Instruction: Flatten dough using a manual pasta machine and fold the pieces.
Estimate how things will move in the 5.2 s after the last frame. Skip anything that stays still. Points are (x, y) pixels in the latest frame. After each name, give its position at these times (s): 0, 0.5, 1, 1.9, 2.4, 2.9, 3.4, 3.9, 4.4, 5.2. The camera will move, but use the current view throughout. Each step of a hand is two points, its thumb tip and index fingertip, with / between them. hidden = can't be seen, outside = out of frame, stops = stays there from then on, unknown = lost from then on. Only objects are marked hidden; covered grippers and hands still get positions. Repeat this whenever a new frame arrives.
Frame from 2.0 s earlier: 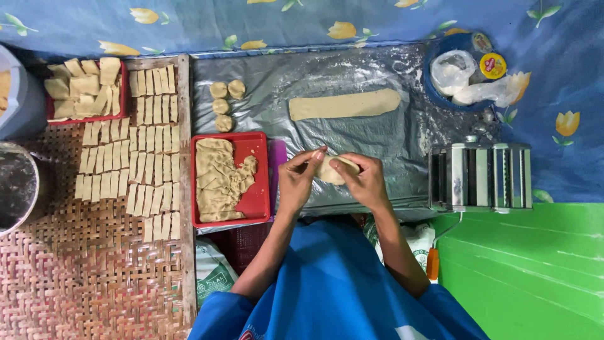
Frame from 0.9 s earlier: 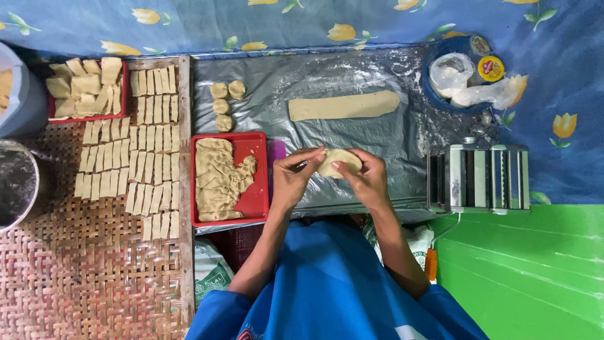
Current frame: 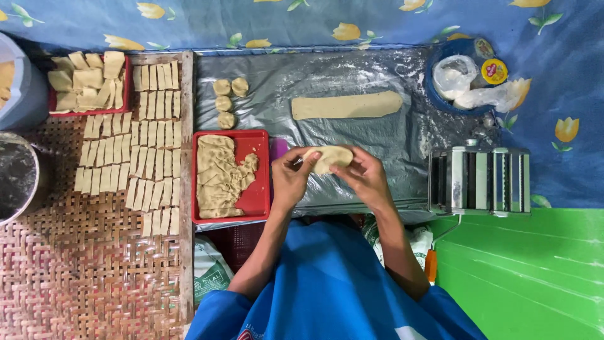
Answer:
piece of pale dough: (329, 158) (328, 158) (327, 163) (330, 168) (336, 167) (335, 167) (335, 167) (335, 169) (331, 166) (350, 182)
left hand: (321, 155)/(318, 149) (322, 160)/(314, 140) (330, 162)/(325, 161) (339, 183)/(332, 161) (329, 175)/(322, 154) (329, 172)/(320, 149) (331, 175)/(319, 150) (331, 166)/(328, 162) (317, 167)/(315, 152) (339, 169)/(340, 168)
right hand: (331, 172)/(337, 148) (331, 170)/(336, 162) (338, 167)/(338, 168) (334, 164)/(340, 168) (332, 166)/(344, 175) (338, 158)/(342, 168) (325, 187)/(330, 161) (325, 189)/(333, 172) (335, 177)/(340, 175) (360, 175)/(354, 174)

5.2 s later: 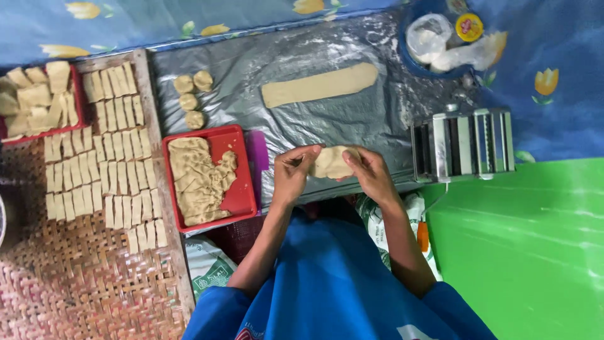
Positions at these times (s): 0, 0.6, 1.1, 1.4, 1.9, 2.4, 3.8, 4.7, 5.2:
piece of pale dough: (333, 161) (401, 174) (459, 195) (476, 196) (498, 185) (494, 172) (501, 167) stops
pasta machine crank with orange grip: (423, 236) (423, 236) (423, 236) (423, 236) (423, 236) (423, 236) (431, 250) (481, 244) (477, 235)
left hand: (319, 151)/(320, 149) (389, 178)/(386, 160) (452, 205)/(451, 186) (470, 202)/(469, 185) (496, 193)/(491, 173) (484, 180)/(480, 159) (501, 167)/(510, 162) (516, 167)/(512, 170) (515, 167)/(504, 167)
right hand: (342, 153)/(336, 153) (399, 189)/(407, 164) (451, 210)/(461, 197) (469, 202)/(479, 204) (482, 192)/(496, 193) (485, 183)/(499, 178) (446, 236)/(438, 240) (479, 233)/(486, 252) (478, 221)/(485, 234)

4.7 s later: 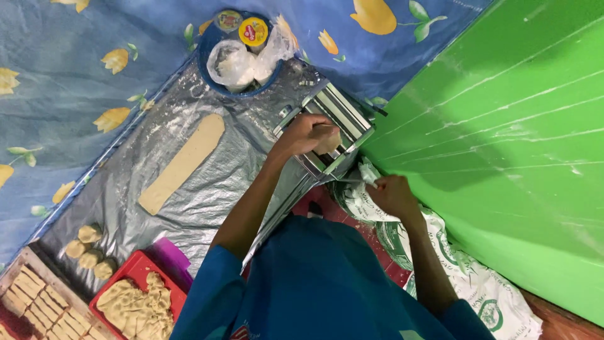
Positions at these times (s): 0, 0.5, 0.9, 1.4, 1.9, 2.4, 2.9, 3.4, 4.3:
piece of pale dough: (327, 140) (330, 137) (329, 134) (327, 134) (323, 134) (321, 136) (320, 138) (316, 148) (301, 152)
pasta machine crank with orange grip: (385, 190) (384, 179) (379, 183) (380, 182) (345, 204) (340, 204) (336, 230) (385, 190) (343, 219)
left hand: (333, 131)/(336, 133) (338, 128)/(334, 132) (321, 120)/(326, 111) (296, 144)/(303, 142) (292, 141)/(305, 143) (296, 150)/(303, 149) (299, 152)/(303, 149) (287, 163)/(292, 162) (282, 162)/(284, 163)
right hand: (369, 189)/(385, 199) (371, 172)/(382, 179) (372, 173)/(378, 182) (367, 173)/(378, 185) (328, 198)/(343, 215) (321, 197)/(336, 209) (318, 231)/(331, 237) (369, 186)/(384, 193) (326, 217)/(346, 226)

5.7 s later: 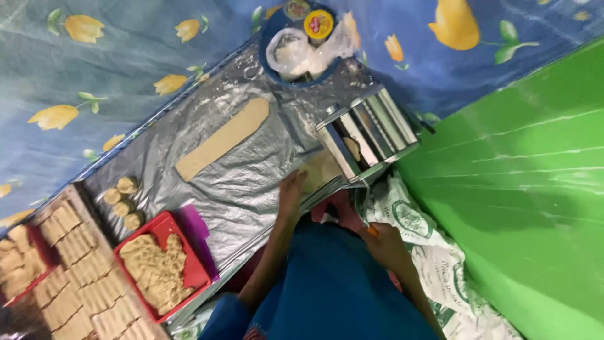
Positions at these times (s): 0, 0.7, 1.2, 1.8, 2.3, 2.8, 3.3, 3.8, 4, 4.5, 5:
piece of pale dough: (322, 168) (321, 167) (322, 168) (320, 172) (312, 172) (302, 175) (295, 175) (271, 182) (259, 190) (264, 178) (271, 175)
pasta machine crank with orange grip: (376, 235) (408, 192) (370, 230) (430, 196) (431, 181) stops
left hand: (306, 171)/(306, 169) (303, 172)/(306, 168) (305, 174)/(308, 171) (299, 182)/(304, 177) (291, 178)/(295, 172) (264, 185)/(268, 186) (258, 191)/(265, 191) (246, 171)/(268, 175) (255, 176)/(267, 175) (256, 181)/(257, 170) (250, 194)/(244, 180)
right hand: (359, 229)/(375, 246) (397, 185)/(403, 198) (354, 223)/(372, 240) (405, 190)/(419, 181) (341, 158)/(334, 154) (340, 152)/(331, 149) (332, 143)/(319, 141) (282, 180)/(279, 179) (262, 195)/(249, 179) (301, 174)/(283, 197) (297, 150)/(286, 145)

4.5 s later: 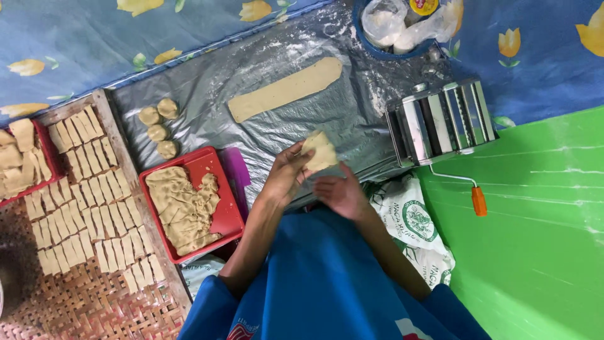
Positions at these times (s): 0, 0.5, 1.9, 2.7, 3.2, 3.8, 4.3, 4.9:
piece of pale dough: (319, 152) (327, 150) (320, 148) (322, 168) (342, 178) (393, 191) (419, 179) (411, 167)
left hand: (311, 152)/(312, 141) (304, 163)/(299, 147) (323, 161)/(325, 147) (328, 174)/(321, 161) (348, 193)/(340, 185) (386, 192)/(386, 194) (426, 184)/(419, 182) (408, 170)/(402, 170)
right hand: (343, 161)/(317, 178) (360, 134)/(347, 125) (323, 157)/(331, 131) (326, 169)/(328, 160) (340, 175)/(342, 175) (405, 181)/(401, 179) (417, 161)/(427, 182) (410, 169)/(418, 169)

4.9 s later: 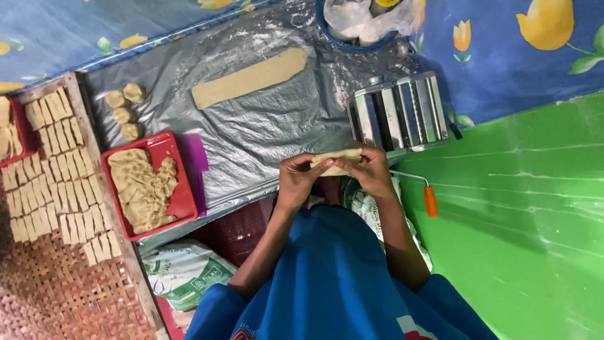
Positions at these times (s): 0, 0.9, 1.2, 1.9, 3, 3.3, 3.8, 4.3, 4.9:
piece of pale dough: (335, 161) (341, 166) (340, 163) (338, 157) (335, 156) (330, 159) (320, 160) (318, 155) (318, 155)
left hand: (331, 163)/(325, 163) (339, 164)/(336, 169) (338, 161)/(332, 151) (341, 168)/(327, 151) (335, 158)/(327, 152) (324, 153)/(321, 152) (312, 150)/(309, 149) (322, 158)/(307, 140) (320, 159)/(301, 133)
right hand: (334, 162)/(343, 163) (341, 163)/(345, 161) (340, 158)/(344, 158) (334, 168)/(342, 150) (333, 166)/(344, 164) (333, 165)/(346, 171) (340, 153)/(336, 160) (318, 169)/(331, 165) (329, 172)/(329, 154)

